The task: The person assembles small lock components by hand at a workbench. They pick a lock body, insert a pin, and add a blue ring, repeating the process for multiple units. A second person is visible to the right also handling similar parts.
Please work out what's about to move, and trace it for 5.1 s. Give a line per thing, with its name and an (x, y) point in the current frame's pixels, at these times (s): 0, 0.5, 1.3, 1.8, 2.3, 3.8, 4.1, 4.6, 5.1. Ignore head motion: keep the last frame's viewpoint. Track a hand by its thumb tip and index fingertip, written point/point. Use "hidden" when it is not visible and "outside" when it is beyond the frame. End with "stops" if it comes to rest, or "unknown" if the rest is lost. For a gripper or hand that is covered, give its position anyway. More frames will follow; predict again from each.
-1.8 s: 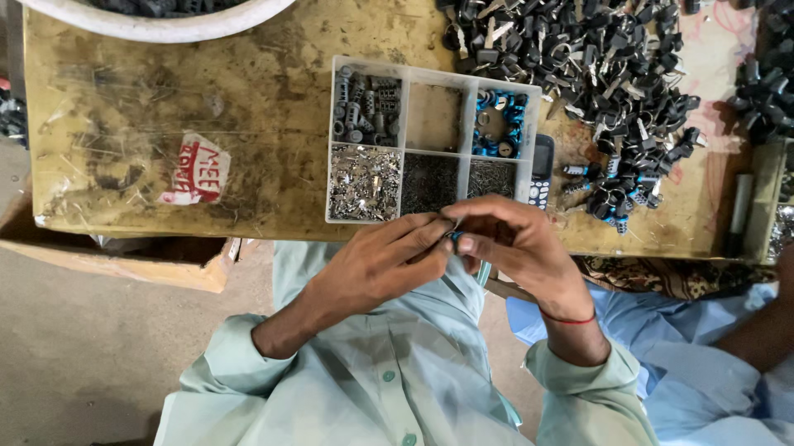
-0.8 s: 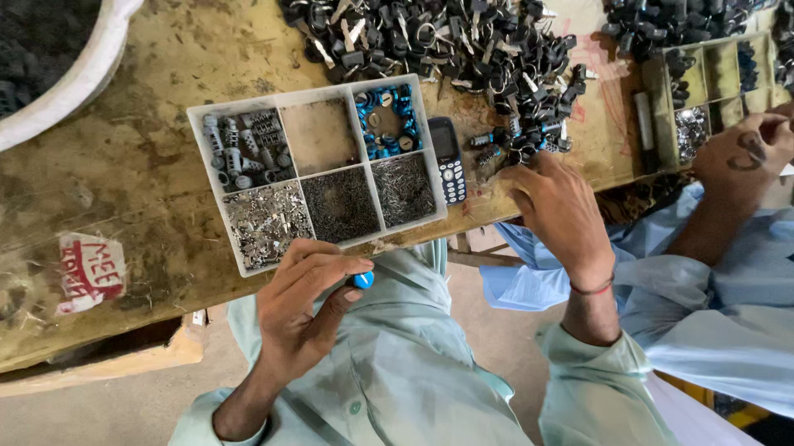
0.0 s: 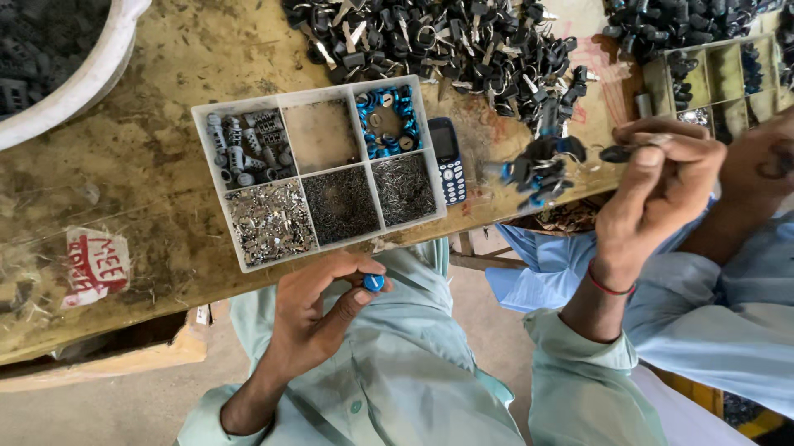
blue-capped lock cylinder: (373, 282) (389, 272) hidden hidden hidden hidden hidden hidden hidden
bunch of keys with blue-capped lock cylinders: (546, 166) (518, 209) (467, 233) (430, 298) hidden hidden hidden hidden hidden
left hand: (372, 289)/(374, 269) (389, 286)/(392, 260) (395, 289)/(407, 252) (364, 246)/(368, 206) (338, 197)/(342, 169) (313, 221)/(314, 210) (309, 219)/(308, 203) (311, 226)/(313, 204) (315, 223)/(311, 215)
right hand: (649, 151)/(651, 151) (611, 174)/(588, 182) (448, 263)/(391, 240) (514, 272)/(457, 258) outside (379, 203)/(375, 193) (376, 199)/(375, 190) stops

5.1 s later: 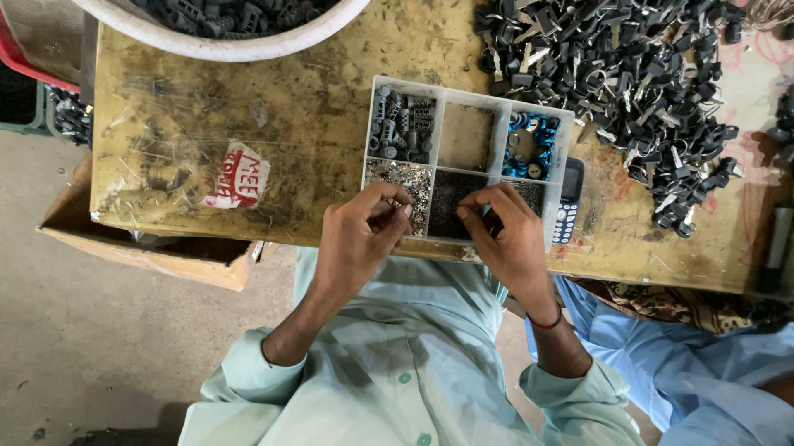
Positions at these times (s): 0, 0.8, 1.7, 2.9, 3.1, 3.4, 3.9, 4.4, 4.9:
small metal plate with spring and pin: hidden hidden hidden (397, 205) (395, 212) (465, 242) (466, 251) (461, 250) (453, 248)
left hand: (407, 213)/(405, 205) (409, 208)/(402, 196) (400, 211)/(398, 200) (391, 207)/(387, 208) (395, 210)/(389, 209) (449, 239)/(457, 226) (451, 252)/(466, 241) (452, 256)/(455, 242) (446, 252)/(450, 244)
right hand: (464, 211)/(468, 204) (465, 217)/(468, 214) (466, 219)/(470, 215) (467, 224)/(472, 217) (465, 229)/(467, 225) (475, 247)/(469, 245) (473, 256)/(469, 250) (471, 259)/(481, 244) (505, 238)/(509, 225)

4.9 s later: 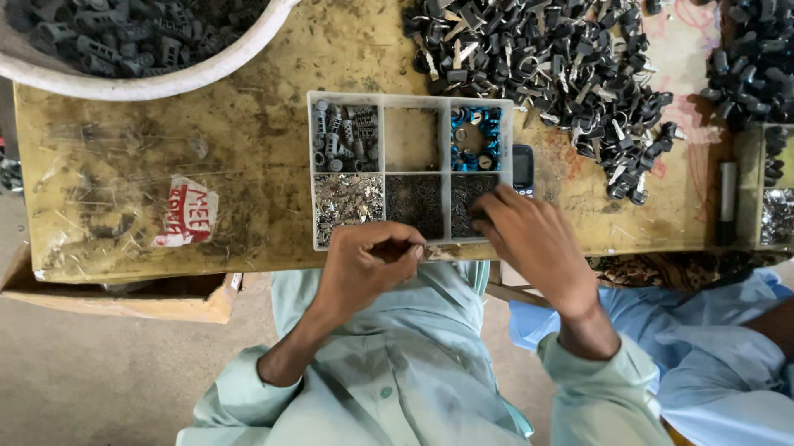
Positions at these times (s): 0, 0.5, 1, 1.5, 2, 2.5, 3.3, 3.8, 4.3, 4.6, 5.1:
grey lock body: hidden hidden hidden hidden hidden hidden hidden hidden (370, 132) (435, 218) (426, 227)
small metal plate with spring and pin: (423, 247) (425, 246) (434, 225) (440, 243) (485, 216) (483, 213) (435, 237) (437, 232) (431, 230) (423, 227) hidden
left hand: (417, 252)/(420, 243) (419, 248)/(421, 240) (426, 228)/(432, 224) (428, 246)/(435, 241) (481, 218)/(487, 220) (482, 214)/(485, 218) (426, 239)/(429, 237) (426, 236)/(429, 234) (419, 231)/(423, 227) (418, 229)/(414, 231) (419, 230)/(412, 236)
right hand: (472, 229)/(474, 216) (483, 209)/(487, 200) (448, 231)/(455, 221) (450, 250)/(448, 249) (493, 221)/(491, 210) (494, 220)/(493, 204) (358, 133)/(362, 114) (357, 148)/(352, 118) (364, 144)/(368, 132) (448, 221)/(429, 199) (458, 234)/(426, 216)

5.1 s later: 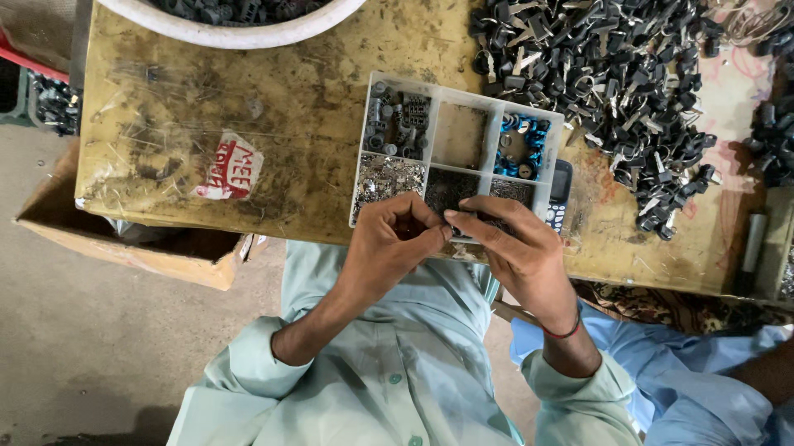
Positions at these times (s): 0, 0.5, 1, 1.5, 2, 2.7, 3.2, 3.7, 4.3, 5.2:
grey lock body: (452, 227) (449, 221) (453, 213) (450, 229) (448, 237) (439, 224) (439, 223) (454, 250) (507, 226) (581, 193)
blue ring cap: hidden hidden (530, 156) (465, 230) (453, 239) (447, 227) (446, 226) (457, 254) (512, 231) (591, 198)
black-headed keys on a ring: hidden hidden hidden hidden hidden (596, 150) (599, 139) (467, 250) (452, 272) (596, 222)
left hand: (444, 229)/(436, 234) (442, 227)/(446, 214) (445, 220)/(445, 217) (432, 242)/(449, 233) (423, 267)/(446, 246) (440, 237)/(451, 217) (439, 237)/(450, 216) (438, 258)/(459, 237) (460, 286)/(463, 265) (383, 217)/(377, 208)
right hand: (481, 240)/(456, 215) (515, 159)/(517, 151) (525, 158)/(516, 146) (465, 242)/(464, 216) (460, 245)/(459, 218) (585, 151)/(592, 136) (596, 134)/(600, 129) (473, 253)/(464, 222) (479, 289)/(469, 240) (442, 227)/(440, 201)

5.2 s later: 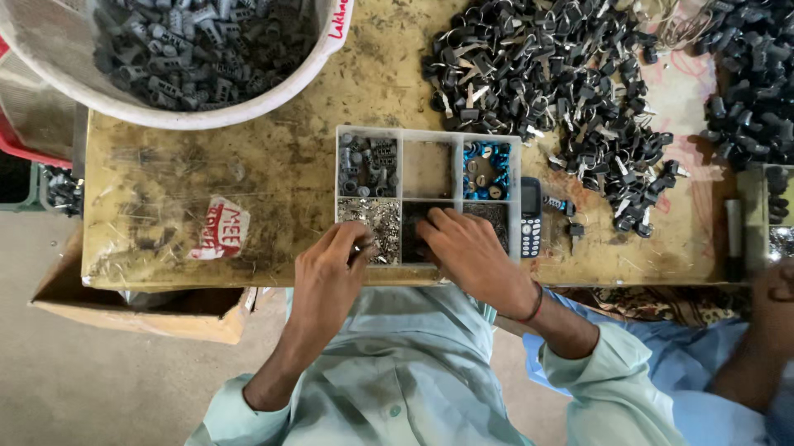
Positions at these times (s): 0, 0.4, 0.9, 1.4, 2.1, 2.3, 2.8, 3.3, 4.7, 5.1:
small metal plate with spring and pin: hidden hidden hidden hidden (380, 244) (413, 248) (443, 262) (439, 275) (449, 277) (449, 274)
left hand: (372, 250)/(365, 242) (371, 247)/(374, 239) (377, 245)/(369, 240) (375, 242)/(384, 227) (378, 243)/(376, 240) (406, 252)/(403, 233) (431, 265)/(438, 251) (433, 279)/(432, 270) (439, 278)/(444, 276) (439, 276)/(443, 270)
right hand: (430, 251)/(425, 228) (431, 243)/(431, 234) (445, 239)/(445, 236) (447, 237)/(446, 234) (443, 241)/(443, 239) (444, 253)/(439, 255) (453, 263)/(449, 262) (448, 271)/(448, 252) (455, 288)/(461, 275) (456, 283)/(460, 270)

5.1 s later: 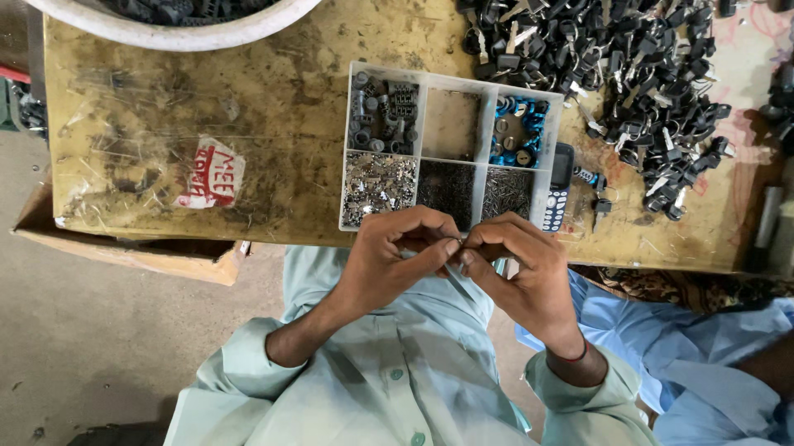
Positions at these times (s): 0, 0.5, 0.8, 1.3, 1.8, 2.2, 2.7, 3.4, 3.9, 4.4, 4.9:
grey lock body: hidden hidden hidden hidden (395, 142) (438, 214) (452, 226) (457, 242) (446, 240) (454, 248) (458, 237)
small metal plate with spring and pin: (460, 245) (460, 251) (457, 249) (442, 256) (440, 248) (429, 220) hidden hidden hidden hidden hidden
left hand: (449, 247)/(454, 240) (450, 253)/(453, 245) (448, 250)/(450, 237) (438, 259)/(441, 252) (434, 250)/(436, 247) (424, 227)/(425, 225) (440, 242)/(435, 241) (443, 250)/(435, 247) (439, 247)/(431, 241) (444, 261)/(450, 246) (430, 254)/(455, 241)
right hand: (466, 255)/(472, 242) (466, 261)/(472, 249) (466, 257)/(472, 243) (459, 255)/(454, 236) (384, 152)/(390, 137) (449, 218)/(446, 197) (455, 235)/(459, 208) (468, 243)/(459, 222) (476, 259)/(457, 238) (508, 130)/(511, 124) (480, 251)/(471, 217)

